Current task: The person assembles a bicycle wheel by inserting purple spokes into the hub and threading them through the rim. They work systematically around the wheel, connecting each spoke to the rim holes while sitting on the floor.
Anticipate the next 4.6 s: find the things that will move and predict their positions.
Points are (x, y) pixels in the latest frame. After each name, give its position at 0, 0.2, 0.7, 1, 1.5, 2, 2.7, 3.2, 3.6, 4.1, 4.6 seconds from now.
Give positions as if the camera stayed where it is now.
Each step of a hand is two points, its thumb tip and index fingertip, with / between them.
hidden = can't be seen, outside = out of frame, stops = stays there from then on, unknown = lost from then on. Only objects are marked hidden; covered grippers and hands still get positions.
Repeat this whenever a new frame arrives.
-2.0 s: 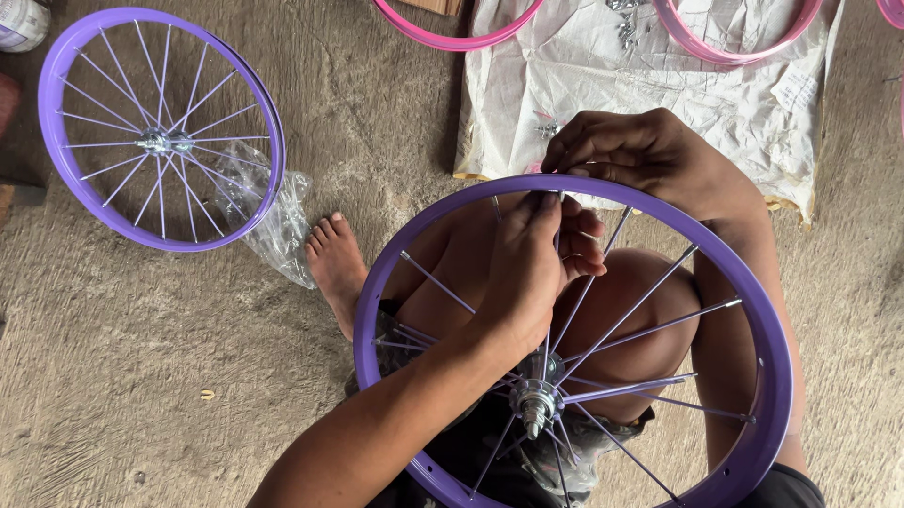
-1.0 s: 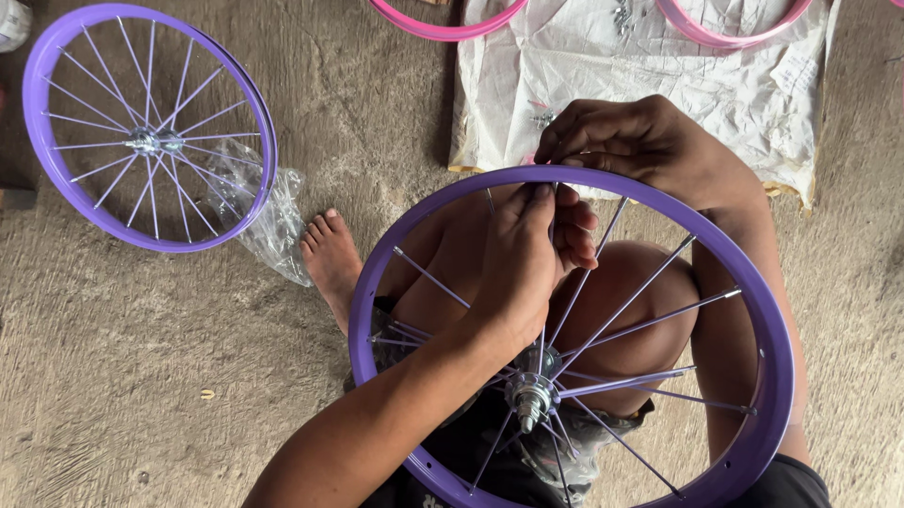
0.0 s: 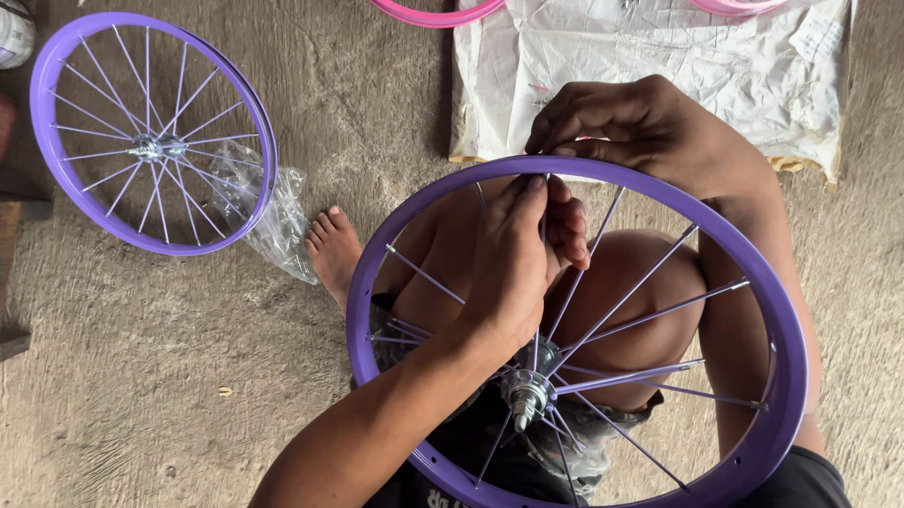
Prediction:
purple bicycle wheel, partly spoked: (572, 344) (573, 345) (579, 347) (585, 343) (564, 320) (543, 321) (549, 320) (516, 339) (490, 432) (465, 391) (537, 374)
left hand: (540, 176)/(563, 196) (536, 179)/(560, 195) (538, 181)/(568, 196) (548, 184)/(576, 208) (505, 394)/(515, 369) (453, 363)/(456, 339) (511, 342)/(533, 322) (489, 327)/(516, 321) (510, 453)/(529, 433) (521, 357)/(536, 351) (553, 331)/(566, 338)
right hand: (572, 171)/(551, 154) (571, 171)/(550, 157) (575, 175)/(552, 161) (585, 176)/(564, 159) (715, 225)/(692, 186) (583, 359)/(576, 290) (538, 355)/(531, 335) (649, 188)/(638, 144) (738, 366)/(740, 332) (646, 314)/(665, 307) (687, 169)/(674, 185)

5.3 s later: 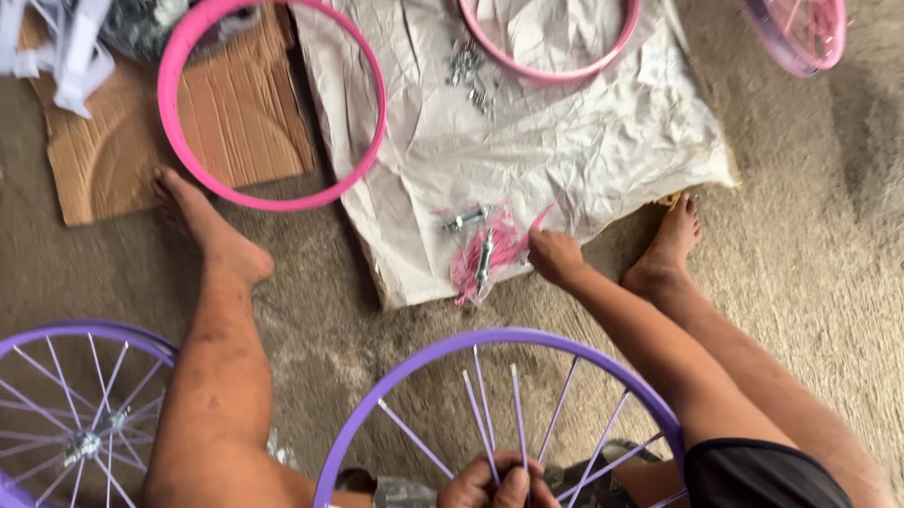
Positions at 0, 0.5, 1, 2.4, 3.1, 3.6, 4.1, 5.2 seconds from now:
purple bicycle wheel, partly spoked: (501, 459) (478, 405) (488, 464) (514, 497) stops
left hand: (507, 434)/(516, 423) (154, 172)/(155, 183) (454, 385)/(465, 370) (548, 435)/(549, 404) (544, 431)/(547, 403) (547, 433)/(550, 402) stops
right hand: (524, 242)/(529, 235) (517, 230)/(522, 236) (513, 236)/(516, 225) (595, 307)/(578, 299) (575, 312)/(563, 305) (584, 313)/(571, 307) (581, 318)/(567, 312) (580, 330)/(564, 320)

